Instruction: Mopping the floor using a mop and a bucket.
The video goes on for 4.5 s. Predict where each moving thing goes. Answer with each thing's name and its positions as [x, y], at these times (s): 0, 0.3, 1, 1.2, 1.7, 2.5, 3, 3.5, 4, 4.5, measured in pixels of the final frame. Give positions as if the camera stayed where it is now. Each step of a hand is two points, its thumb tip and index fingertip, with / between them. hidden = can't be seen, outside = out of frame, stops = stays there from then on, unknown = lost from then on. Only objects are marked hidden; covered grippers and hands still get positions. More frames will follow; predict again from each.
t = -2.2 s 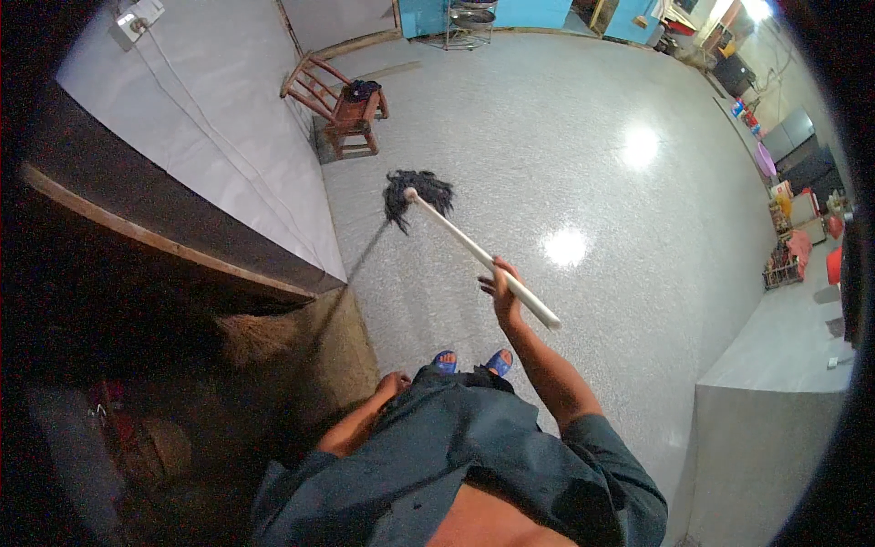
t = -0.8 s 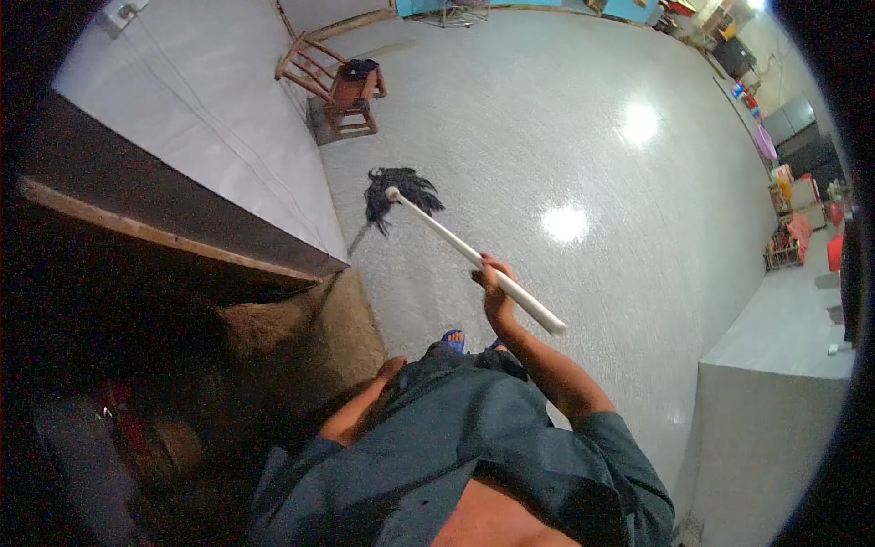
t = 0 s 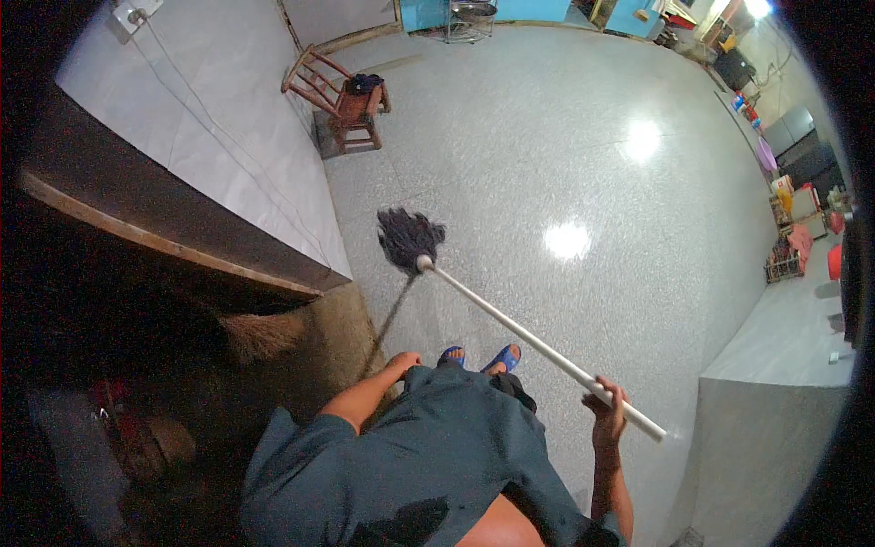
black string mop with white handle: [492, 310] [481, 304] [387, 234] [421, 266] [468, 310] [468, 249] [509, 340] [492, 225] [545, 234] [564, 213]
left hand: [418, 364]/[414, 367] [425, 375]/[422, 374] [404, 398]/[403, 395] [405, 380]/[404, 377] [429, 370]/[429, 367] [405, 385]/[400, 383] [419, 374]/[418, 371] [472, 330]/[473, 300] [550, 365]/[556, 363] [542, 284]/[550, 286]
right hand: [617, 388]/[604, 382] [610, 375]/[602, 369] [426, 292]/[426, 279] [500, 346]/[499, 335] [546, 398]/[542, 396] [524, 326]/[526, 316] [536, 466]/[539, 461] [468, 288]/[470, 276] [498, 300]/[495, 287] [478, 259]/[477, 243]

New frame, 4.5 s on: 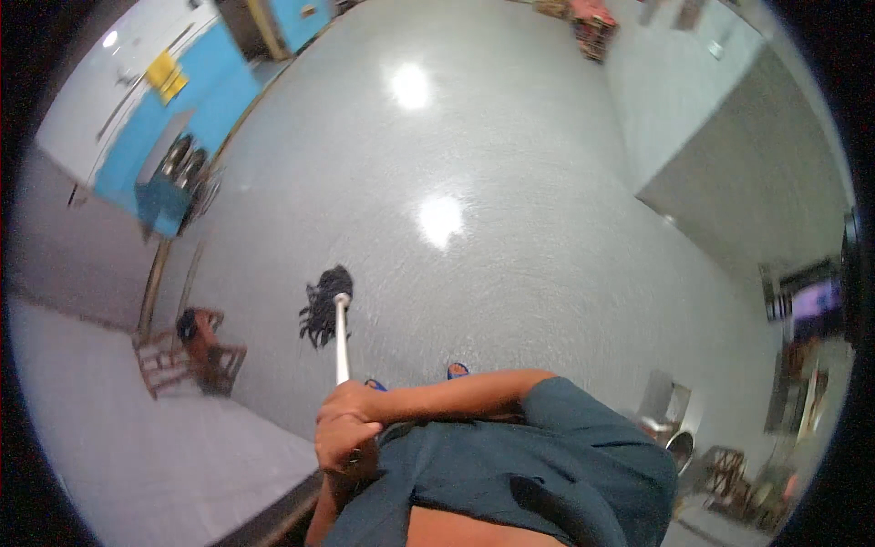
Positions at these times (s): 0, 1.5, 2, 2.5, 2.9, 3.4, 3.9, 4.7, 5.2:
black string mop with white handle: [342, 342] [283, 289] [293, 318] [311, 293] [334, 313] [357, 357] [300, 288] [346, 348] [307, 256]
left hand: [370, 432]/[373, 432] [301, 332]/[292, 339] [332, 343]/[317, 354] [345, 288]/[334, 297] [387, 338]/[376, 344] [380, 382]/[359, 389] [324, 302]/[314, 313] [327, 385]/[322, 393] [319, 264]/[323, 266]
right hand: [338, 429]/[325, 423] [436, 424]/[440, 423] [447, 421]/[448, 420] [815, 261]/[811, 219] [467, 464]/[469, 457] [483, 414]/[485, 412] [474, 424]/[476, 419] [461, 408]/[468, 407] [457, 418]/[459, 413]

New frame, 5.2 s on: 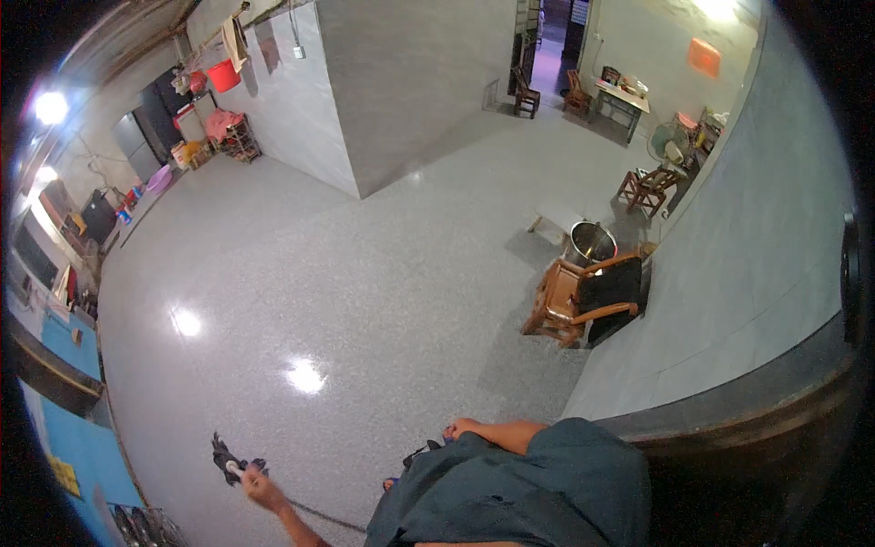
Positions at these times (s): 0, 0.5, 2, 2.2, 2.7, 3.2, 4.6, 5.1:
black string mop with white handle: [239, 472] [301, 478] [258, 477] [245, 473] [304, 465] [303, 458] [295, 427] [307, 459]
left hand: [249, 468]/[254, 467] [318, 505]/[319, 520] [302, 519]/[303, 518] [272, 512]/[279, 516] [367, 479]/[358, 494] [369, 501]/[362, 510] [355, 473]/[351, 484] [427, 507]/[402, 513]
right hand: [453, 438]/[451, 434] [449, 439]/[450, 440] [444, 444]/[445, 438] [442, 453]/[438, 451] [380, 461]/[366, 448] [344, 513]/[342, 506] [334, 481]/[327, 477] [361, 500]/[351, 492]

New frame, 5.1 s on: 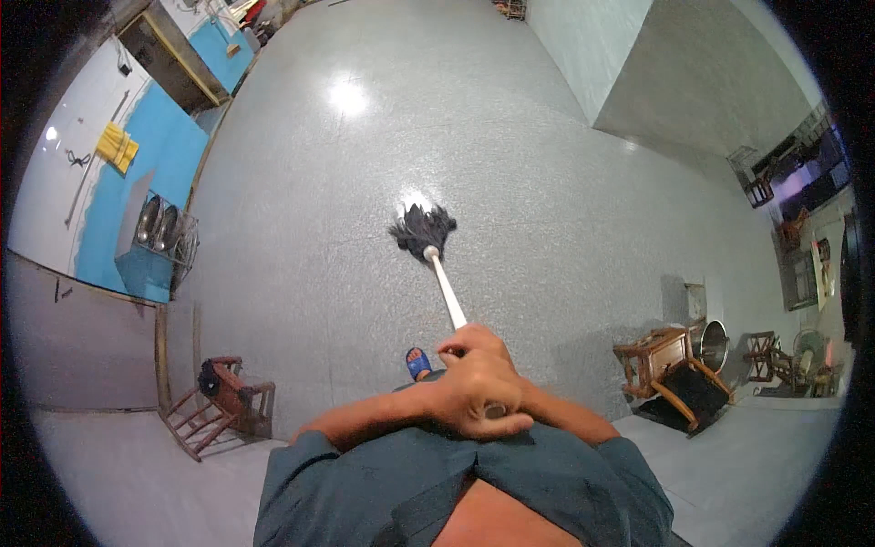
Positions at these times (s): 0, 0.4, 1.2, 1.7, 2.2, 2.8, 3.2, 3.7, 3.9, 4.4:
black string mop with white handle: [447, 291] [442, 270] [480, 286] [468, 230] [493, 279] [473, 255] [425, 279] [360, 366] [334, 333] [285, 319]
left hand: [523, 424]/[498, 412] [506, 378]/[497, 372] [541, 418]/[517, 402] [508, 321]/[500, 320] [559, 404]/[536, 393] [525, 344]/[523, 341] [476, 375]/[457, 383] [444, 466]/[421, 472] [408, 404]/[400, 415] [343, 404]/[330, 415]
right hand: [444, 361]/[444, 348] [453, 338]/[449, 329] [473, 358]/[469, 343] [468, 292]/[463, 286] [489, 341]/[486, 335] [480, 306]/[480, 302] [419, 352]/[417, 340] [384, 439]/[382, 430] [368, 400]/[366, 394] [317, 386]/[315, 381]

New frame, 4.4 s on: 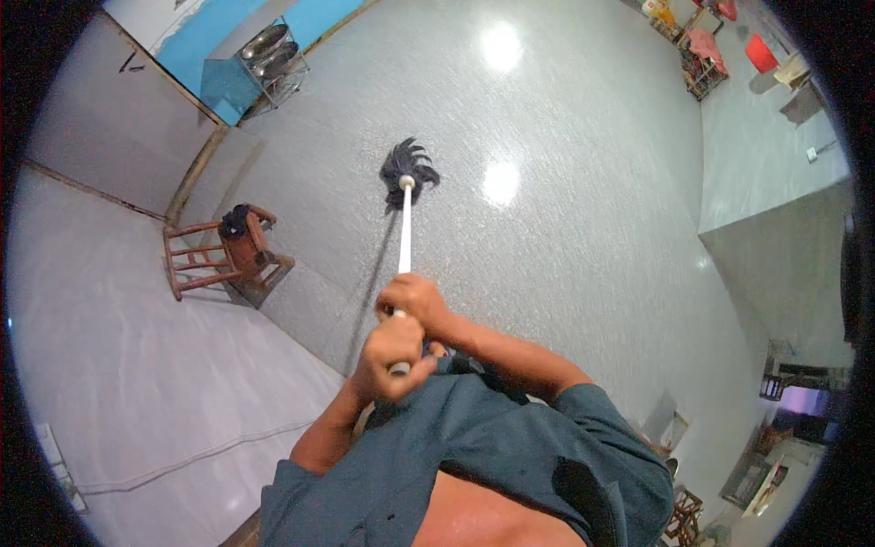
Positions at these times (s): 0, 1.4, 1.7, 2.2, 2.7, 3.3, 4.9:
black string mop with white handle: [406, 232] [333, 228] [302, 299] [342, 234] [406, 197] [287, 342] [336, 161]
left hand: [428, 360]/[409, 364] [339, 315]/[341, 327] [304, 364]/[317, 388] [367, 309]/[351, 329] [368, 283]/[376, 294] [291, 472]/[310, 475] [318, 210]/[316, 204]
right hand: [384, 313]/[386, 307] [340, 301]/[335, 298] [326, 365]/[327, 359] [370, 300]/[365, 293] [403, 252]/[406, 246] [325, 405]/[318, 401] [349, 197]/[339, 212]

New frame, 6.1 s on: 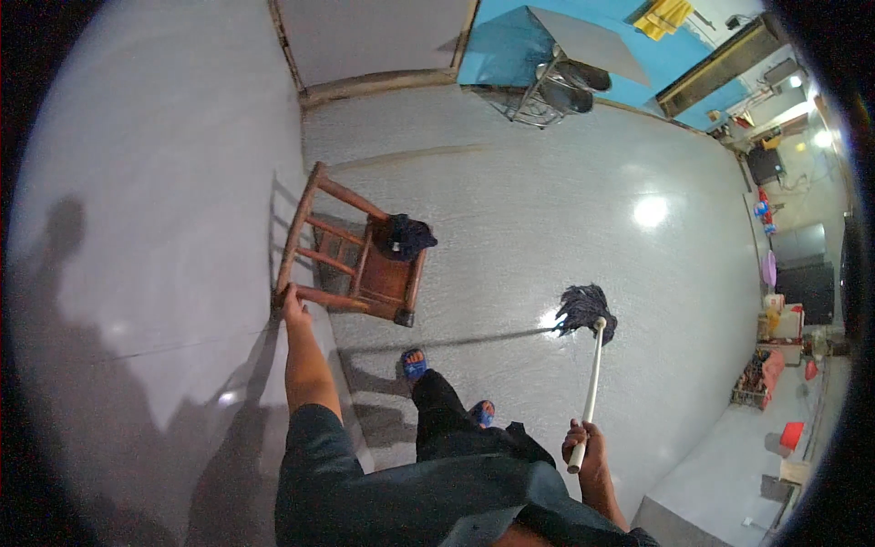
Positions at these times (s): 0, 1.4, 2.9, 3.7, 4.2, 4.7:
black string mop with white handle: [595, 376] [606, 390] [554, 406] [563, 395] [431, 453] [377, 346]
small wooden chair with dark cloth on its seat: [362, 256] [410, 428] stops
left hand: [304, 280]/[306, 282] [453, 437]/[451, 424] [604, 516]/[616, 518] [586, 535]/[591, 528] outside [394, 448]/[377, 443]
right hand: [588, 425]/[580, 424] [579, 403]/[579, 406] [505, 381]/[507, 383] [496, 399]/[493, 405] [398, 479]/[403, 487] [394, 392]/[391, 394]

